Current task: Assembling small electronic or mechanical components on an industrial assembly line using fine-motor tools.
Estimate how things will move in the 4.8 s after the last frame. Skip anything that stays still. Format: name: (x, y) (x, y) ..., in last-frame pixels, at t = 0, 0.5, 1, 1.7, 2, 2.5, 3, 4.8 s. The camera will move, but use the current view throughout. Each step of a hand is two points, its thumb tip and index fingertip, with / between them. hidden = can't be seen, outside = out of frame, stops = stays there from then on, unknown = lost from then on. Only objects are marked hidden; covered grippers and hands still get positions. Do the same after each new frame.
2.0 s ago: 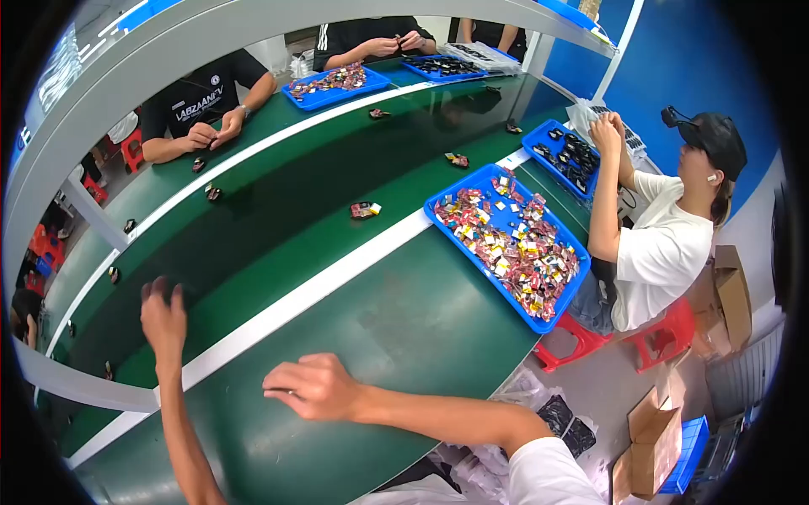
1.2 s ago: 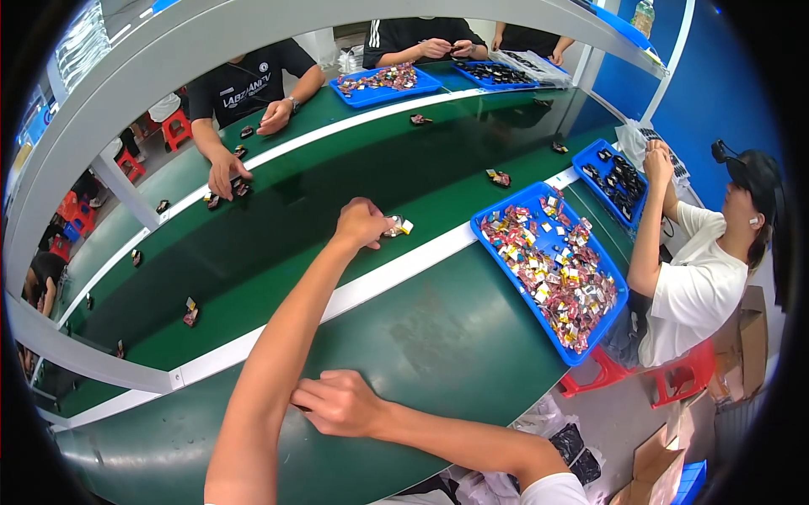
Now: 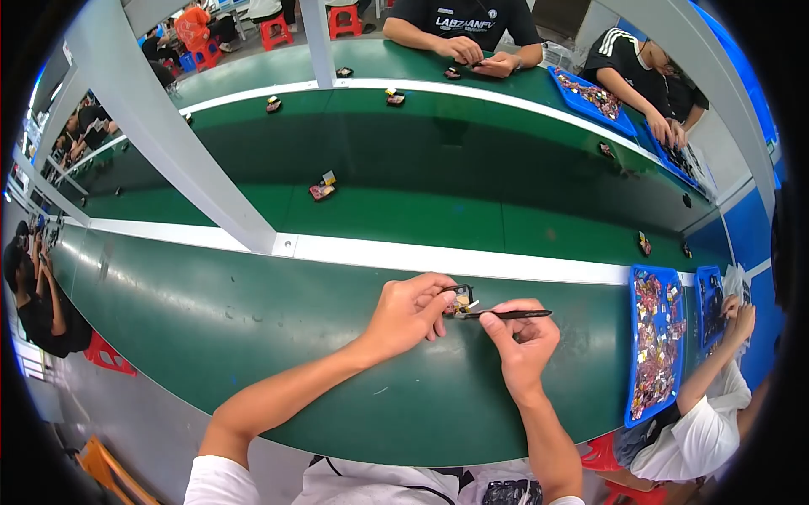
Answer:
black tweezers: (508, 314) (504, 315) (508, 310) (506, 312) (511, 315) (513, 326) (511, 329) (503, 340)
left hand: (450, 295)/(456, 289) (455, 299)/(459, 292) (456, 304)/(462, 294) (457, 308)/(466, 291) (454, 304)/(465, 292) (455, 304)/(468, 298) stops
right hand: (486, 315)/(498, 309) (484, 314)/(493, 314) (487, 313)/(495, 308) (490, 315)/(495, 308) (484, 318)/(494, 312) (482, 324)/(493, 324) (479, 327)/(491, 325) (474, 333)/(483, 331)

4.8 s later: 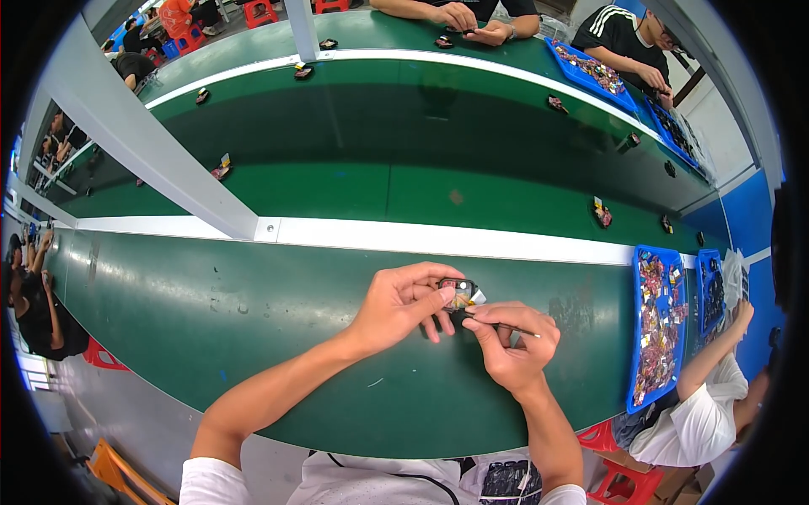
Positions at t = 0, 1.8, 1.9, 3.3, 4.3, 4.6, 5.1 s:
black tweezers: (503, 326) (506, 305) (504, 305) (459, 311) (504, 288) (501, 290) (498, 295)
small black casing with circuit board and battery: (463, 297) (414, 188) (410, 182) (319, 165) stops
small black casing with circuit board and battery: (602, 212) (602, 212) (602, 212) (590, 207) (457, 288) stops
left hand: (451, 290)/(462, 278) (408, 176)/(407, 178) (404, 170)/(402, 172) (547, 195)/(535, 198) (447, 266)/(446, 265) (452, 273)/(453, 267) (454, 278)/(456, 269)
right hand: (470, 317)/(481, 316) (482, 299)/(494, 298) (481, 299)/(493, 297) (444, 306)/(452, 303) (481, 288)/(493, 283) (478, 293)/(489, 286) (475, 295)/(484, 291)

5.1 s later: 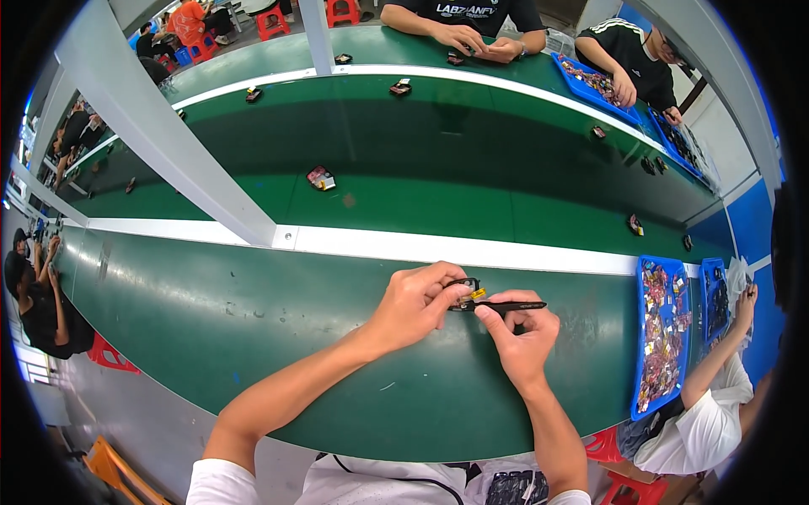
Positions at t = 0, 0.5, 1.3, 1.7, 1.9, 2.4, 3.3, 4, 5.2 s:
black tweezers: (506, 306) (511, 301) (509, 302) (510, 302) (509, 302) (510, 301) (512, 317) (511, 316) (509, 322)

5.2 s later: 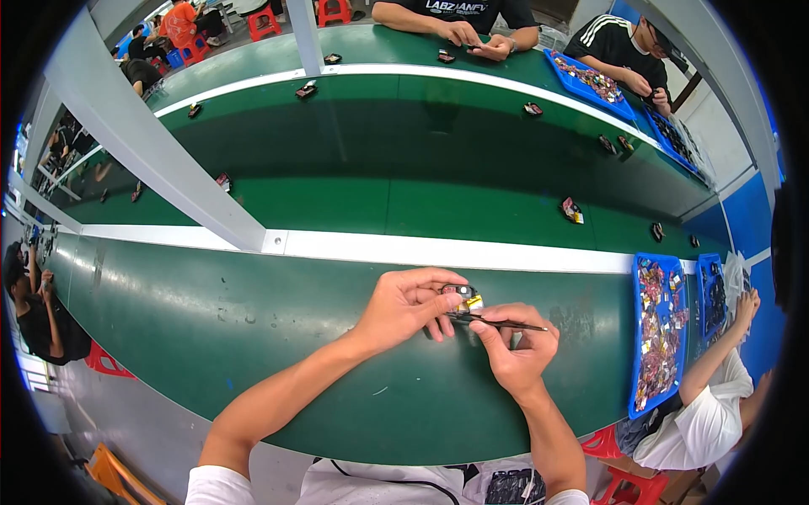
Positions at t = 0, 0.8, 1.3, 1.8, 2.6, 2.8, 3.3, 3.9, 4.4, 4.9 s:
black tweezers: (506, 324) (503, 329) (499, 335) (495, 327) (464, 318) (460, 318) (462, 317) (505, 302) stops
small black casing with circuit board and battery: (463, 300) (462, 306) (460, 308) (438, 278) (307, 178) stops
small black casing with circuit board and battery: (571, 210) (571, 210) (571, 210) (571, 210) (532, 203) (533, 204) (515, 199) (464, 301) (453, 301) (461, 300)
left hand: (455, 297)/(465, 283) (458, 302)/(464, 289) (455, 303)/(464, 292) (434, 273)/(437, 263) (514, 178)/(508, 178) (515, 187)/(505, 187) (491, 181)/(478, 184) (438, 281)/(439, 278) (445, 292)/(445, 287) (444, 293)/(447, 284)
right hand: (475, 320)/(487, 316) (471, 323)/(481, 323) (472, 325)/(477, 330) (469, 320)/(481, 319) (448, 316)/(461, 314) (446, 317)/(458, 315) (446, 317)/(460, 313) (481, 305)/(491, 298) stops

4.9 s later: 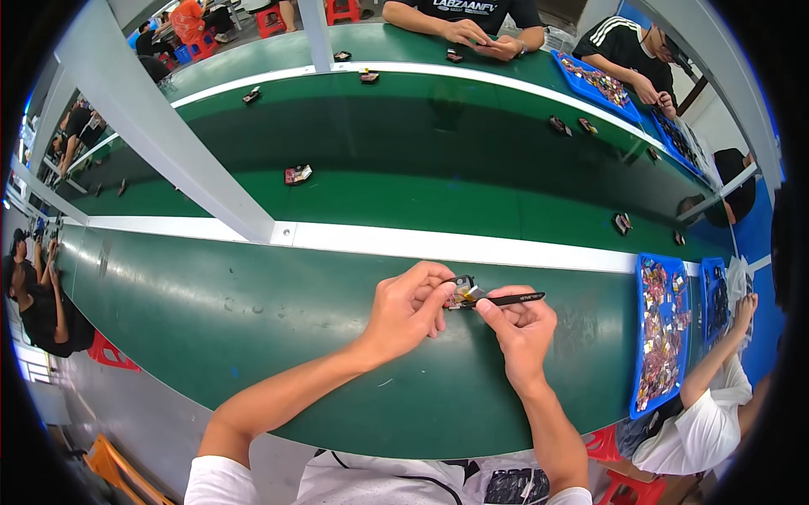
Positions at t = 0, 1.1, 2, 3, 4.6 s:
black tweezers: (506, 299) (505, 314) (503, 319) (499, 326) (464, 319)
small black casing with circuit board and battery: (463, 293) (463, 303) (460, 305) (462, 306) (328, 157)
left hand: (447, 290)/(451, 280) (448, 290)/(458, 290) (447, 290)/(456, 291) (450, 294)/(458, 288) (462, 162)/(458, 156)
right hand: (483, 304)/(492, 297) (476, 312)/(486, 311) (471, 316)/(482, 314) (467, 320)/(479, 319) (454, 311)/(464, 312)

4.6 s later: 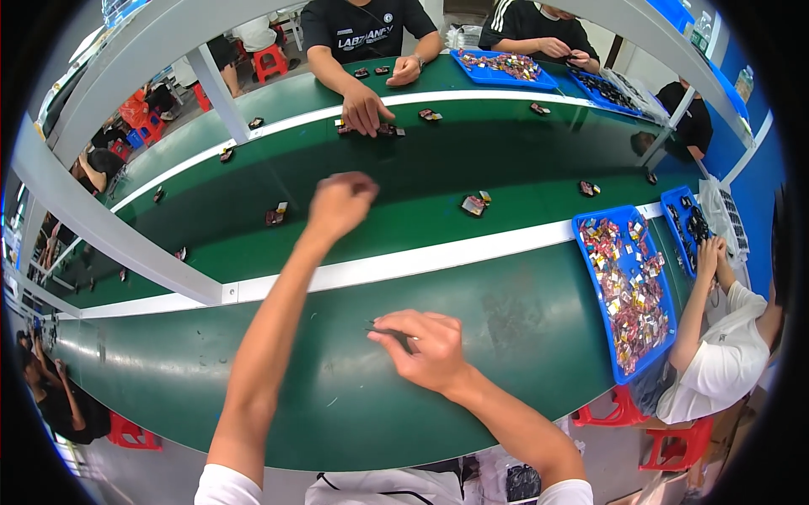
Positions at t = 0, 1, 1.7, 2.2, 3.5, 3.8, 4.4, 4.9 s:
black tweezers: (392, 333) (389, 328) (426, 308) (430, 296) (432, 311) (438, 307) (443, 298) (448, 317)
small black casing with circuit board and battery: (475, 203) (403, 242) (348, 299) (345, 301) (363, 309) (366, 309) (373, 309) (377, 307)
left hand: (372, 188)/(369, 184) (386, 231)/(380, 237) (362, 291)/(360, 290) (368, 290)/(367, 288) (382, 302)/(378, 300) (384, 304)/(381, 301) (383, 314)/(391, 296) (381, 306)/(394, 292)
right hand: (381, 329)/(389, 327) (374, 329)/(384, 321) (401, 316)/(409, 308) (415, 304)/(426, 293) (409, 315)/(420, 315) (414, 313)/(426, 316) (424, 308)/(430, 299) (417, 318)/(427, 316)

